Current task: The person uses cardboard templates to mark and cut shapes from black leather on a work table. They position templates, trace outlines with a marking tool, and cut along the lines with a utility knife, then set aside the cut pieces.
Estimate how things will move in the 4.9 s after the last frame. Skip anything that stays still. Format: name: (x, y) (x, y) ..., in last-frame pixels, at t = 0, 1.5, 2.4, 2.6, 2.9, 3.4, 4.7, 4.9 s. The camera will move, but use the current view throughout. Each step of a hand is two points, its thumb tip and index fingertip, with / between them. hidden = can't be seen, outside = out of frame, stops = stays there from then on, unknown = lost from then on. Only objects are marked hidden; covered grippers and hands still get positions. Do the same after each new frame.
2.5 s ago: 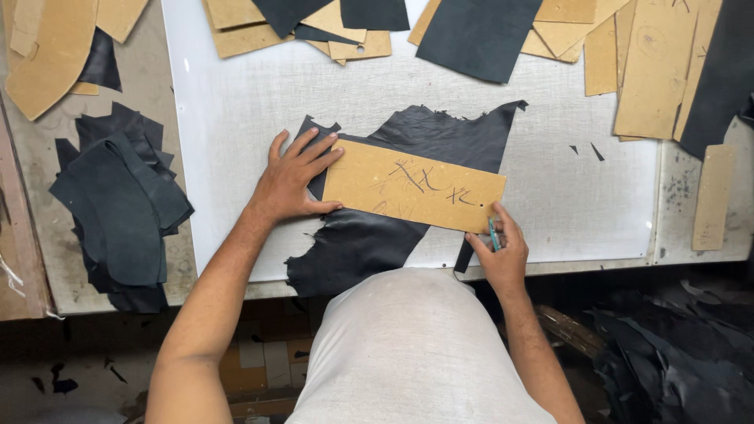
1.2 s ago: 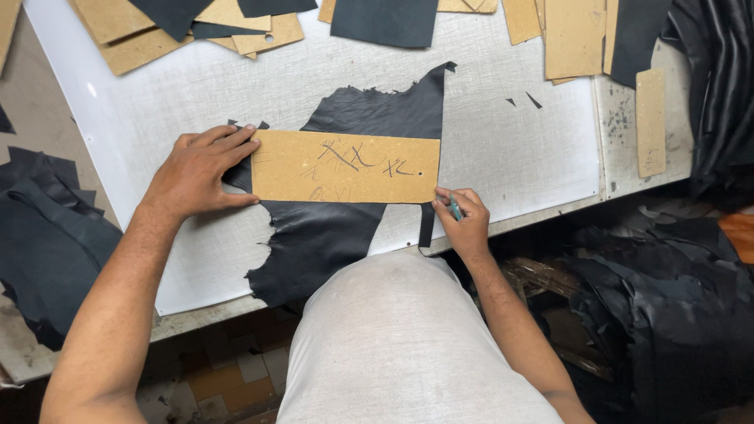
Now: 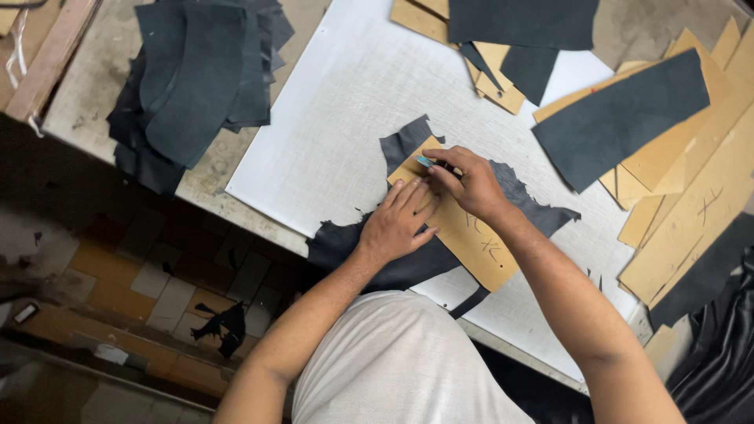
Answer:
large cardboard template marked XX XL: (457, 216) (457, 216) (457, 216) (457, 216) (457, 216) (464, 223) outside outside
teal utility knife: (426, 163) (541, 269) hidden hidden hidden (496, 323) (541, 343) (510, 345)
left hand: (436, 229)/(436, 196) (434, 235)/(432, 197) (396, 171)/(447, 174) (406, 173)/(450, 179) (400, 173)/(444, 182) (413, 198)/(427, 154) (512, 33)/(518, 1) (558, 54)/(543, 47)
right hand: (431, 175)/(425, 157) (541, 272)/(540, 262) (392, 208)/(390, 189) (391, 207)/(387, 188) (480, 301)/(476, 287) (483, 316)/(499, 305) (539, 325)/(543, 313) (507, 326)/(506, 310)

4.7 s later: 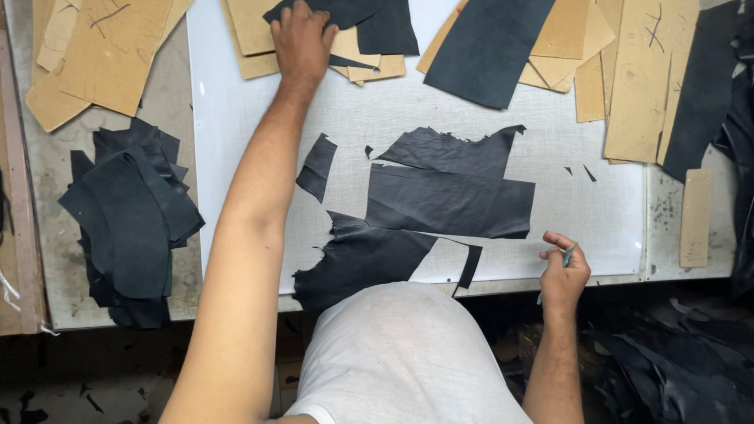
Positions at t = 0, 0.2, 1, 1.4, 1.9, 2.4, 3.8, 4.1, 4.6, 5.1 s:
teal utility knife: (567, 258) (534, 278) (537, 211) (541, 213) (548, 209) (510, 177) (523, 220) (529, 217) (451, 137) (424, 158)
rectangular black leather panel: (449, 203) (449, 203) (442, 204) (467, 204) (107, 215) (126, 224) stops
jagged black leather offcut: (454, 151) (454, 151) (454, 151) (454, 151) (454, 151) (456, 157) (476, 165) stops
small rectangular cardboard template: (696, 218) (696, 218) (696, 218) (696, 218) (696, 218) (696, 218) (459, 189) stops
left hand: (342, 16)/outside (379, 11)/(367, 12) (385, 185)/(373, 168) (416, 193)/(402, 178) (97, 263)/(18, 268) (399, 158)/(381, 157) (414, 200)/(415, 184) (418, 201)/(422, 184) (475, 237)/(464, 204) (478, 236)/(467, 199)
right hand: (554, 242)/(553, 229) (521, 262)/(513, 247) (507, 209)/(523, 196) (514, 200)/(529, 191) (523, 199)/(522, 195) (485, 175)/(494, 184) (500, 218)/(506, 202) (507, 213)/(511, 203) (426, 186)/(413, 182) (432, 159)/(423, 152)

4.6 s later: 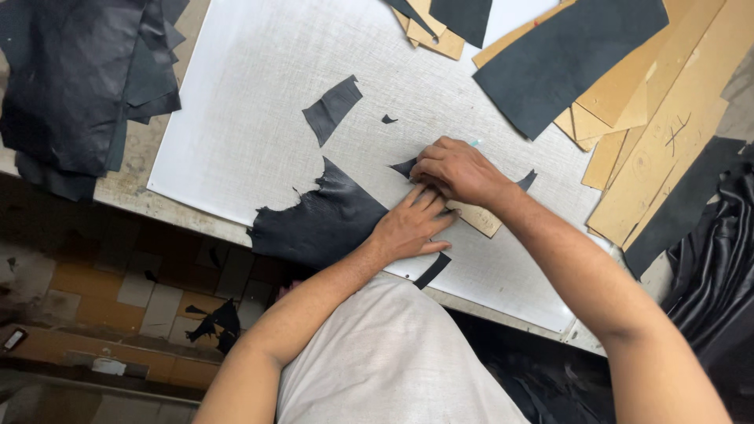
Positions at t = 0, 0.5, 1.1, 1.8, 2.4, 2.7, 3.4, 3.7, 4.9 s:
teal utility knife: (474, 145) (437, 153) (540, 236) (541, 308) (534, 255) (525, 220) (379, 224) (466, 238) (547, 237)
large irregular black leather hide: (320, 221) (320, 221) (320, 221) (320, 221) (320, 221) (320, 221) (333, 235) (427, 188) (428, 182)
small rectangular cardboard template: (462, 208) (462, 208) (462, 208) (531, 286) (623, 293) stops
small four-sided black leather scrap: (331, 110) (331, 110) (331, 110) (331, 110) (354, 81) (485, 313) hidden hidden hidden
small black leather strip: hidden hidden hidden (481, 282) (602, 288) stops
left hand: (448, 248)/(452, 213) (451, 248)/(457, 210) (460, 220)/(472, 190) (536, 258)/(528, 242) (351, 102)/(345, 96) (457, 317)/(473, 301) (302, 210)/(296, 202) (446, 129)/(449, 122) (289, 135)/(271, 133)
right hand: (428, 181)/(417, 170) (444, 157)/(439, 147) (532, 238)/(537, 227) (526, 281)/(536, 278) (511, 244)/(515, 229) (498, 209)/(503, 193) (356, 232)/(361, 224) (443, 230)/(444, 221) (537, 221)/(543, 235)

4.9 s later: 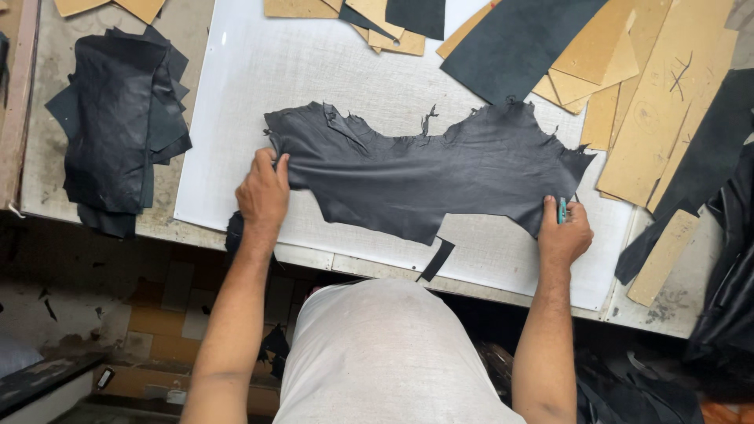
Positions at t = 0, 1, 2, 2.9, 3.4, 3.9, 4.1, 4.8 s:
teal utility knife: (562, 211) (547, 238) (581, 204) (611, 244) (601, 243) (598, 238) (603, 238) (619, 241)
large irregular black leather hide: (418, 174) (398, 185) stops
left hand: (287, 155)/(271, 156) (438, 204)/(411, 159) (511, 171)/(515, 122) (491, 191)/(478, 136) (471, 232)/(470, 182) (320, 173)/(266, 123) (320, 179)/(264, 129) (345, 159)/(344, 136)
right hand: (547, 196)/(558, 210) (530, 223)/(532, 232) (572, 195)/(581, 195) (606, 227)/(605, 219) (585, 229)/(587, 225) (584, 227)/(585, 223) (588, 227)/(589, 224) (609, 227)/(610, 225)

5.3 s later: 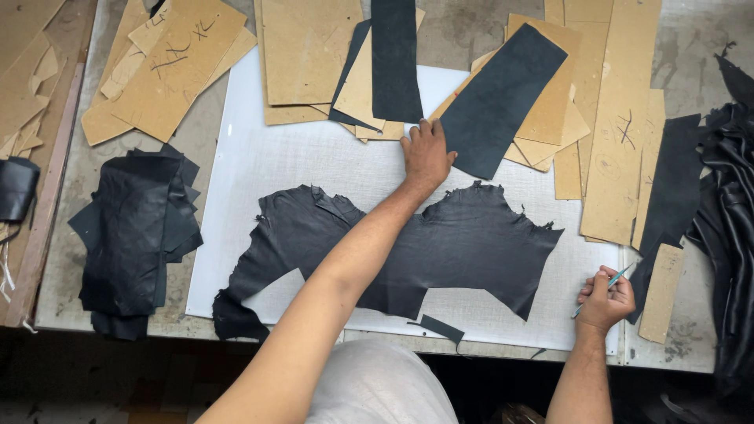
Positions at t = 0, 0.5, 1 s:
teal utility knife: (614, 280) (613, 282) (630, 266)
long dark leather panel with cardboard template: (500, 100) (495, 105) (462, 122)
left hand: (459, 151)/(435, 113) (474, 161)/(441, 114) (432, 115)/(423, 96)
right hand: (602, 264)/(602, 263) (602, 265)/(602, 263) (609, 267)/(634, 251)

